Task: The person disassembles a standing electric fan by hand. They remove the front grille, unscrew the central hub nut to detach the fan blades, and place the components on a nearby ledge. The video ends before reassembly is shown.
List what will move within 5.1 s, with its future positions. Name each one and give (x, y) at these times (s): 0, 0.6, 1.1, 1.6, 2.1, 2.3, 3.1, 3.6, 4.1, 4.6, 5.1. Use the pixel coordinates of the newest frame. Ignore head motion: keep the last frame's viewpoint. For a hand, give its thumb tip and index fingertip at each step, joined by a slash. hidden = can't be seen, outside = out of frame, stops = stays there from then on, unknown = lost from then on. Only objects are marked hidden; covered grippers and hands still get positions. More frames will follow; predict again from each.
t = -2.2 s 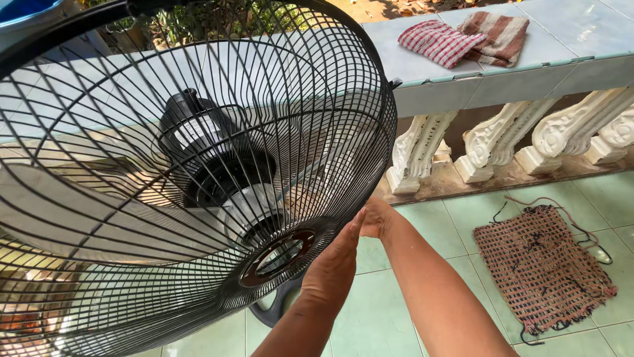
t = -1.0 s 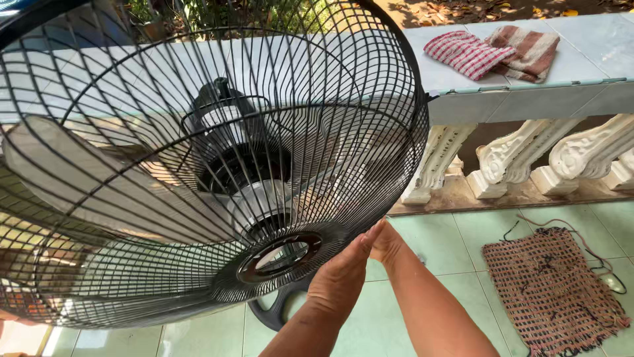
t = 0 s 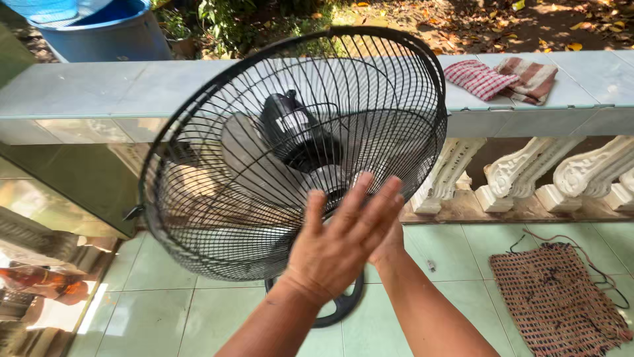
black wire front grille: (302, 174) (305, 179) (312, 180) (321, 182) (335, 189) (340, 200) (294, 155) (342, 190) (481, 218) (609, 303) (626, 286)
left hand: (368, 231)/(393, 195) (259, 143)/(190, 82) (268, 145)/(203, 84) (275, 117)/(207, 55) (268, 97)/(202, 50) (276, 96)/(210, 49) (232, 81)/outside (288, 136)/(209, 41) (354, 183)/(350, 140) (398, 193)/(405, 170) (433, 236)/(440, 229)
right hand: (396, 194)/(359, 181) (382, 203)/(346, 197) (387, 203)/(354, 201) (394, 205)/(371, 207) (438, 222)/(393, 235) (439, 231)/(399, 242) (388, 214)/(351, 213) (423, 218)/(381, 208) (572, 239)/(537, 218) outside outside

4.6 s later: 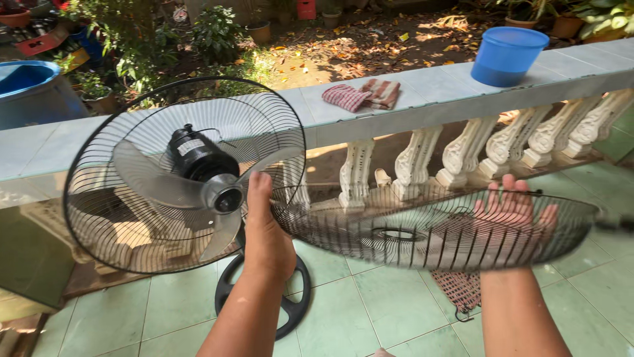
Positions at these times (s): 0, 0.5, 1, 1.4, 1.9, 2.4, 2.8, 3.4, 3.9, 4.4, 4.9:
black wire front grille: (426, 230) (442, 218) (413, 195) (416, 186) (412, 156) (389, 105) (347, 101) (382, 87) (337, 93) (362, 91) (333, 95)
left hand: (259, 182)/(273, 168) (319, 218)/(328, 213) (307, 181)/(314, 175) (286, 215)/(293, 221) (319, 193)/(316, 195) (364, 152)/(333, 150) (367, 145)/(331, 133) (380, 139)/(352, 119) (368, 134)/(328, 116) (359, 121)/(333, 125) (362, 125)/(323, 119)
right hand: (555, 212)/(521, 184) (603, 193)/(553, 169) (507, 226)/(510, 208) (487, 226)/(509, 206) (464, 203)/(501, 190) (433, 136)/(463, 123) (394, 119)/(415, 105) (415, 117)/(445, 103) (381, 114)/(394, 103) (392, 120)/(418, 107) (380, 120)/(391, 114)

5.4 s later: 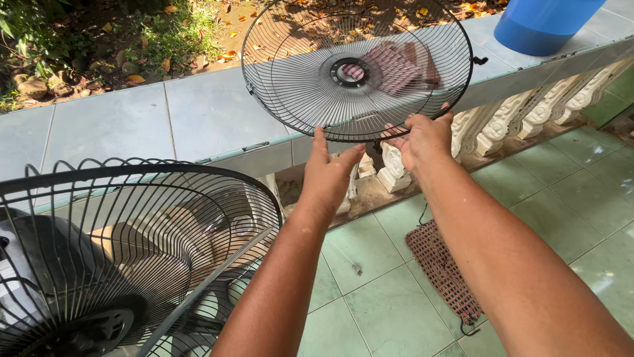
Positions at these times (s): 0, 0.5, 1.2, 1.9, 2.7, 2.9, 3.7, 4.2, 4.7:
black wire front grille: (355, 65) (324, 77) (316, 97) stops
translucent grey fan blades: outside outside outside outside (125, 354) outside (134, 338) outside (138, 330)
left hand: (359, 146)/(319, 128) (361, 168)/(300, 128) (328, 249)/(302, 208) outside outside/(118, 316) outside/(104, 324) outside/(138, 301) outside/(131, 299) (128, 353)/(149, 309)
right hand: (408, 121)/(429, 104) (386, 119)/(403, 109) (354, 202)/(370, 171) (209, 355)/(210, 334) (169, 354)/(192, 333) (166, 354)/(187, 334) outside/(174, 344) (181, 332)/(184, 351) (166, 346)/outside

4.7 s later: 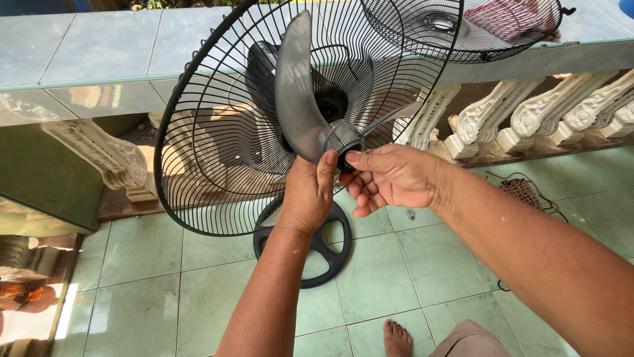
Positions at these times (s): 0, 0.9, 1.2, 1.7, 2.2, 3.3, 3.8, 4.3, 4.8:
translucent grey fan blades: (339, 139) (344, 137) (344, 137) (345, 137) (342, 139) (348, 132) stops
black hub nut: (349, 160) (355, 154) (353, 157) (355, 156) (352, 157) (362, 148) (364, 146) (368, 143) (362, 149)
left hand: (332, 150)/(331, 140) (336, 147)/(337, 139) (339, 147)/(335, 140) (339, 147)/(333, 137) (334, 147)/(337, 149) (349, 139)/(336, 128) (361, 134)/(341, 115) (363, 131)/(342, 112) (363, 132)/(341, 121)
right hand: (354, 153)/(347, 180) (346, 167)/(367, 166) (343, 170)/(368, 165) (343, 168)/(364, 168) (353, 155)/(346, 182) (355, 161)/(373, 150) (362, 146)/(368, 153) (358, 151)/(368, 150) (350, 161)/(370, 145)

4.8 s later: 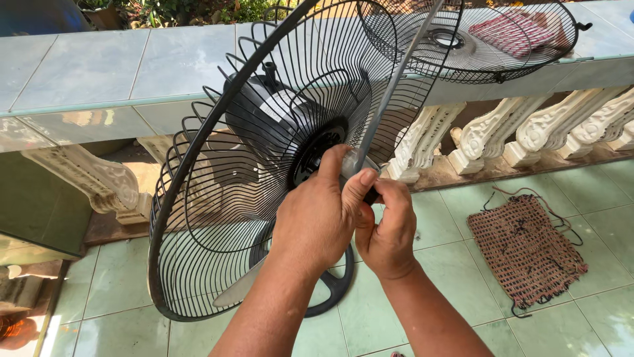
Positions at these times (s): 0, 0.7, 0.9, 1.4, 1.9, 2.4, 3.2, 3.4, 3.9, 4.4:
translucent grey fan blades: (357, 166) (358, 165) (357, 169) (354, 173) (354, 171) (342, 178) (330, 174) (335, 177) (342, 173) (345, 171)
black hub nut: (372, 191) (368, 191) (370, 190) (365, 195) (365, 194) (354, 195) (346, 189) (351, 190) stops
left hand: (373, 171)/(345, 152) (367, 176)/(342, 151) (361, 181)/(339, 156) (350, 193)/(336, 168) (350, 192)/(337, 167) (321, 201)/(313, 178) (349, 190)/(365, 201) (357, 199)/(373, 210) (337, 177)/(328, 161) (336, 180)/(332, 168)
right hand: (356, 199)/(379, 182) (376, 181)/(372, 195) (379, 176)/(365, 214) (373, 185)/(355, 223) (367, 189)/(370, 217) (365, 193)/(383, 194) (374, 170)/(373, 167) (366, 180)/(360, 193) (358, 185)/(338, 216) (351, 190)/(354, 220)

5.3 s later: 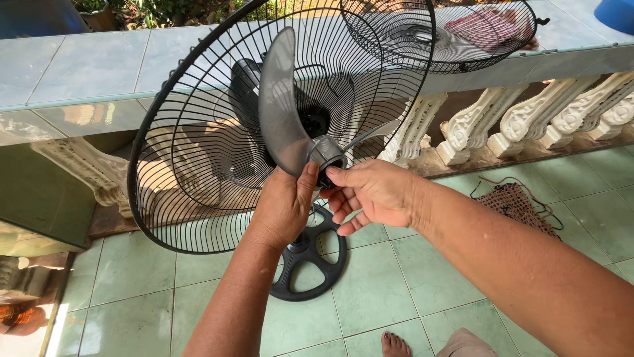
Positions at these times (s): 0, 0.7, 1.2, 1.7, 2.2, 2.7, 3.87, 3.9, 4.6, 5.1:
translucent grey fan blades: (322, 155) (317, 155) (331, 149) (336, 143) (335, 140) (335, 142) (329, 147) stops
black hub nut: (331, 173) (328, 171) (342, 164) (347, 159) (347, 157) (345, 159) (341, 165) stops
left hand: (313, 162)/(315, 158) (310, 161)/(310, 150) (331, 161)/(311, 155) (336, 157)/(319, 134) (333, 149)/(321, 127) (335, 150)/(319, 131) (326, 160)/(311, 148) (326, 161)/(311, 148) (330, 164)/(313, 147) (331, 155)/(310, 147)
right hand: (332, 170)/(332, 195) (324, 177)/(333, 195) (331, 169)/(353, 174) (357, 150)/(352, 161) (358, 153)/(354, 158) (349, 163)/(353, 162) (338, 167)/(341, 193) (337, 167)/(341, 193) (332, 172)/(349, 195) (325, 177)/(346, 158)

